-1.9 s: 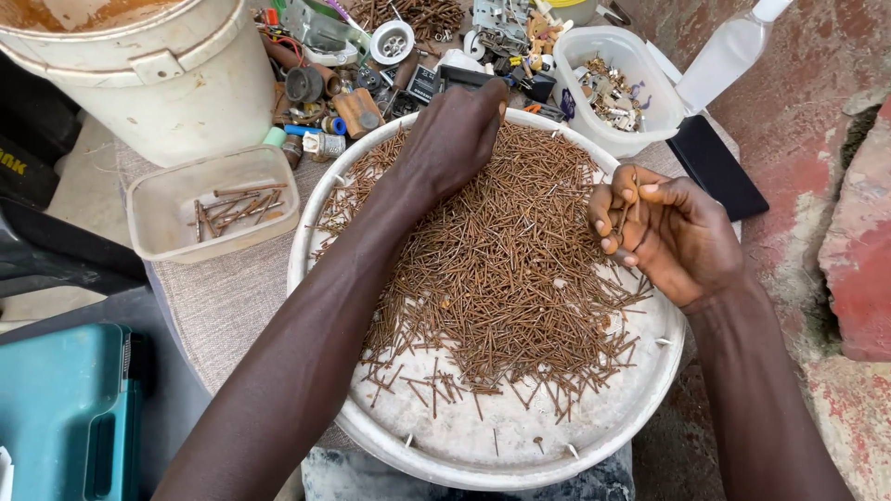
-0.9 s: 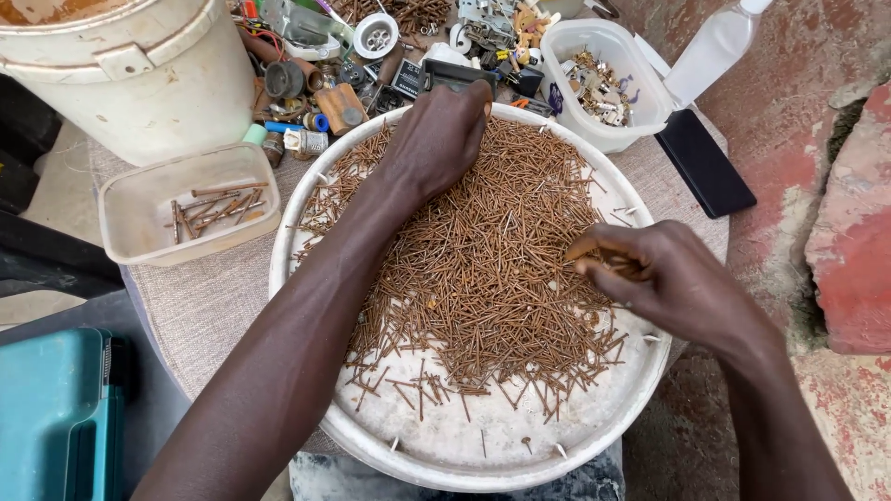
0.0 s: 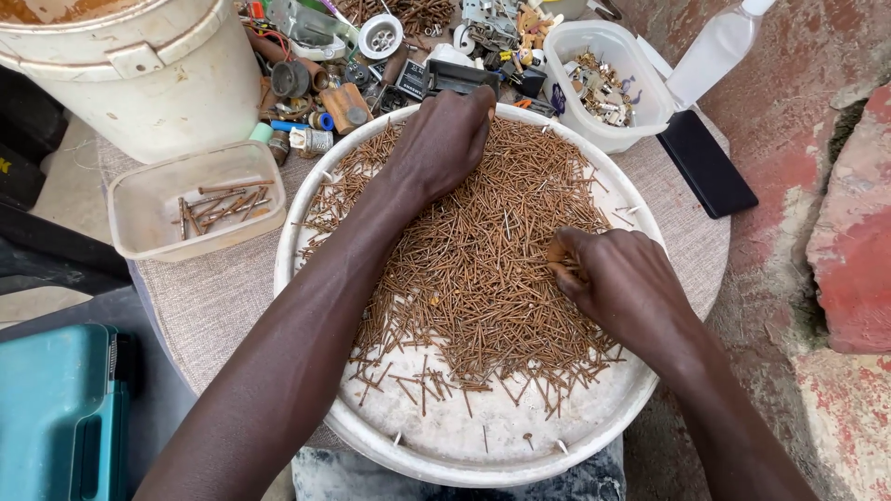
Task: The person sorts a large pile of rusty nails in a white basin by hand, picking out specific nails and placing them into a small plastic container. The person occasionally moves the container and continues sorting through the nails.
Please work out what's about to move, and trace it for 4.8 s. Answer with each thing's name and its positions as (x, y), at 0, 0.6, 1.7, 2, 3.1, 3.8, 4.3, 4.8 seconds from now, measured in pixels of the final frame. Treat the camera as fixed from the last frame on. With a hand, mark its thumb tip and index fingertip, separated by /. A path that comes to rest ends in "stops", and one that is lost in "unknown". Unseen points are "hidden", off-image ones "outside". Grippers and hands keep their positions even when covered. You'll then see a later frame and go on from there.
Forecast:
small bunch of rusty nails: (631, 247) (645, 240) (529, 127) (448, 102) hidden hidden hidden hidden
left hand: (482, 113)/(482, 131) (482, 113)/(484, 132) (426, 37)/(477, 36) (403, 36)/(474, 34) (119, 127)/(157, 125) (311, 235)/(313, 221) (396, 275)/(410, 244) (482, 297)/(500, 233)
right hand: (569, 277)/(555, 278) (606, 229)/(624, 266) (489, 126)/(490, 135) (441, 128)/(457, 118) (241, 173)/(218, 182) (432, 313)/(402, 220) (451, 252)/(430, 215) (531, 269)/(507, 221)

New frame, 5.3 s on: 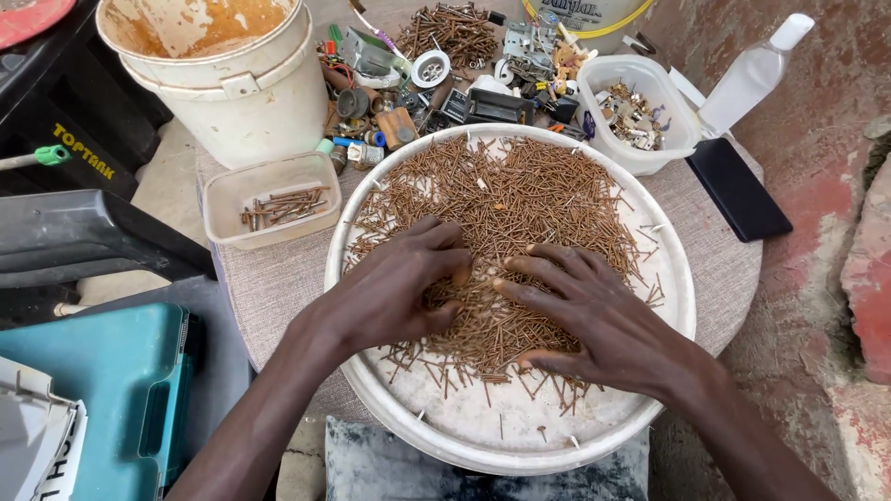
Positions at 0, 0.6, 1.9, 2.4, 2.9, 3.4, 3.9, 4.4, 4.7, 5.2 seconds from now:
small bunch of rusty nails: hidden hidden hidden hidden (613, 296) (590, 319) (562, 323) (593, 307) (595, 295) hidden
left hand: (446, 310)/(442, 300) (403, 269)/(400, 267) (441, 295)/(457, 309) (453, 291)/(463, 306) (470, 291)/(471, 303) (473, 305)/(481, 298) (462, 293)/(472, 302) (476, 288)/(465, 307) (502, 260)/(489, 272) (512, 193)/(520, 197)
right hand: (518, 367)/(492, 283) (579, 255)/(570, 240) (539, 300)/(538, 304) (568, 283)/(558, 236) (603, 268)/(587, 269) (569, 332)/(550, 319) (550, 335)/(532, 314) (566, 316)/(545, 321) (560, 294)/(543, 299) (537, 205)/(532, 176)

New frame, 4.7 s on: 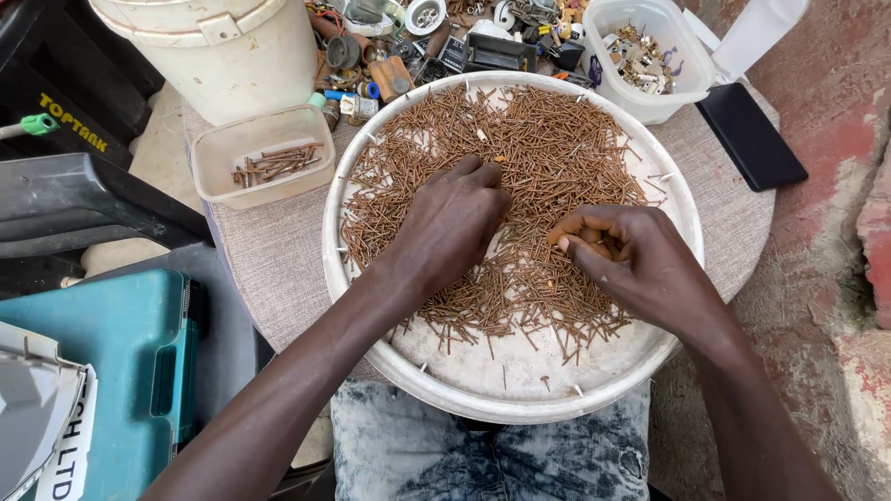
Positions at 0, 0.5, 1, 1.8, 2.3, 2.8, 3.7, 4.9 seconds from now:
small bunch of rusty nails: (599, 244) hidden hidden hidden (615, 254) (610, 248) hidden (558, 166)
left hand: (502, 214)/(489, 227) (512, 141)/(521, 145) (504, 129)/(509, 133) (503, 187)/(527, 177) (540, 245)/(549, 239) (524, 221)/(538, 235) (558, 192)/(536, 177) (549, 156)/(537, 137)
right hand: (562, 244)/(545, 250) (539, 151)/(533, 119) (563, 116)/(545, 117) (569, 244)/(547, 238) (593, 263)/(572, 244) (585, 248)/(564, 227) (566, 268)/(549, 257) (545, 116)/(536, 130)

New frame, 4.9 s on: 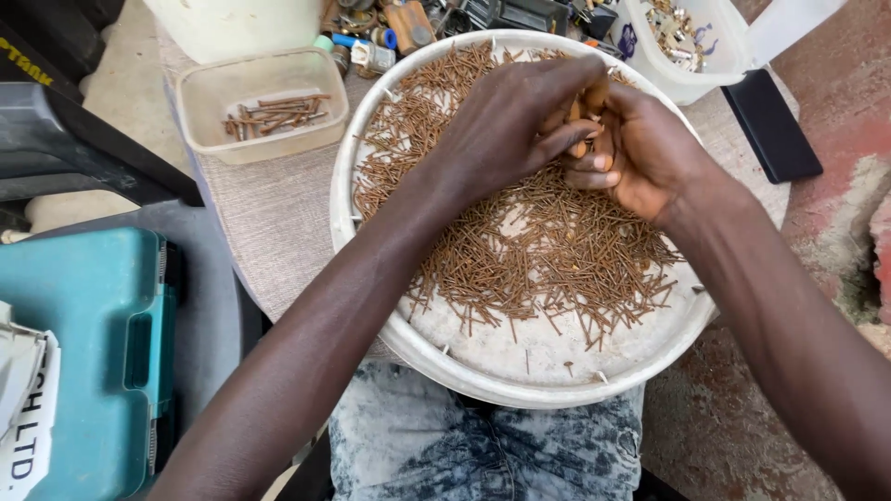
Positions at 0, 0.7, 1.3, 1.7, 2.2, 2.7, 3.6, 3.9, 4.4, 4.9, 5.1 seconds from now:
left hand: (593, 131)/(590, 107) (532, 127)/(514, 140) (480, 99)/(506, 111) (537, 122)/(564, 110) (557, 186)/(574, 157) (551, 167)/(562, 141) (574, 174)/(580, 173) (607, 166)/(607, 170) (548, 135)/(571, 147) (566, 193)/(552, 191) (554, 186)/(549, 184)
right hand: (587, 85)/(577, 101) (311, 82)/(287, 96) (608, 105)/(576, 82) (583, 210)/(577, 140) (597, 205)/(587, 166) (627, 160)/(617, 141) (619, 164)/(605, 144) (627, 153)/(626, 152) (603, 193)/(589, 182) (669, 161)/(660, 135) (668, 156)/(656, 141)

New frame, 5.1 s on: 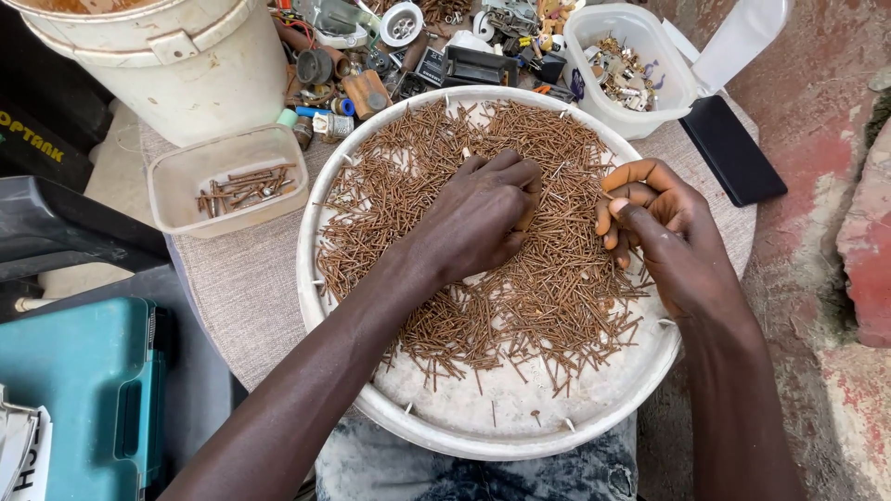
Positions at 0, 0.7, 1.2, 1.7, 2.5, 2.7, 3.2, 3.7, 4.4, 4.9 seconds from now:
small bunch of long rusty nails: (633, 223) (643, 214) (677, 226) (655, 230) (617, 194) (650, 189) (674, 226) (645, 222) (626, 208) (614, 197)
left hand: (515, 234)/(507, 236) (532, 238)/(525, 240) (509, 223)/(507, 235) (523, 198)/(523, 202) (588, 169)/(589, 168) (652, 157)/(635, 149) (534, 214)/(535, 220) (534, 229)/(536, 224) (577, 124)/(583, 143) (607, 168)/(605, 176)
right hand: (615, 204)/(602, 190) (595, 208)/(592, 220) (670, 170)/(683, 221) (643, 187)/(658, 197) (613, 148)/(586, 167) (662, 130)/(644, 175) (621, 223)/(615, 215) (639, 208)/(632, 215) (638, 144)/(631, 183) (625, 142)/(576, 174)

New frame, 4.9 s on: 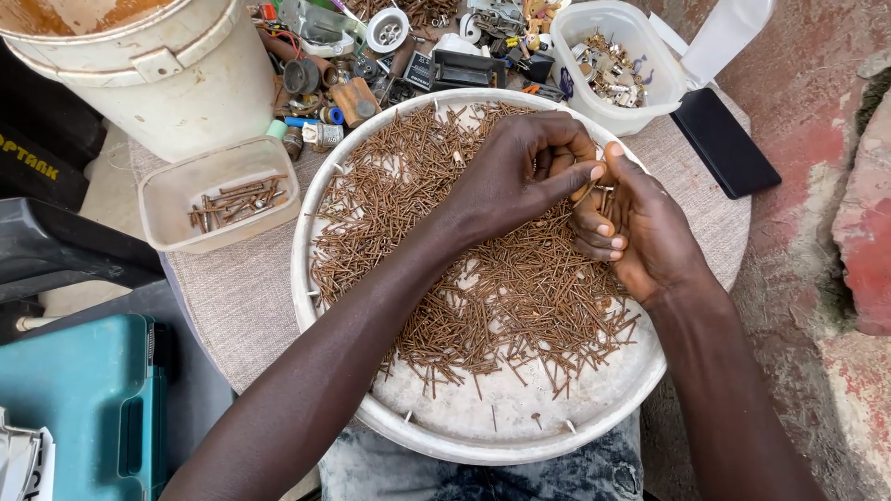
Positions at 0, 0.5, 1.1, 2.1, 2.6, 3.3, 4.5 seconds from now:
small bunch of long rusty nails: (606, 199) (646, 211) hidden (608, 130) (590, 146) (599, 109) (587, 119)
left hand: (596, 172)/(595, 180) (467, 163)/(484, 173) (517, 216)/(530, 171) (536, 178)/(544, 176) (529, 141)/(541, 138) (534, 121)/(541, 105) (484, 115)/(491, 96)
right hand: (614, 144)/(567, 178) (639, 145)/(659, 200) (605, 49)/(570, 89) (578, 126)/(571, 138) (569, 160)/(559, 158) (560, 101)/(549, 96) (540, 109)/(539, 147)

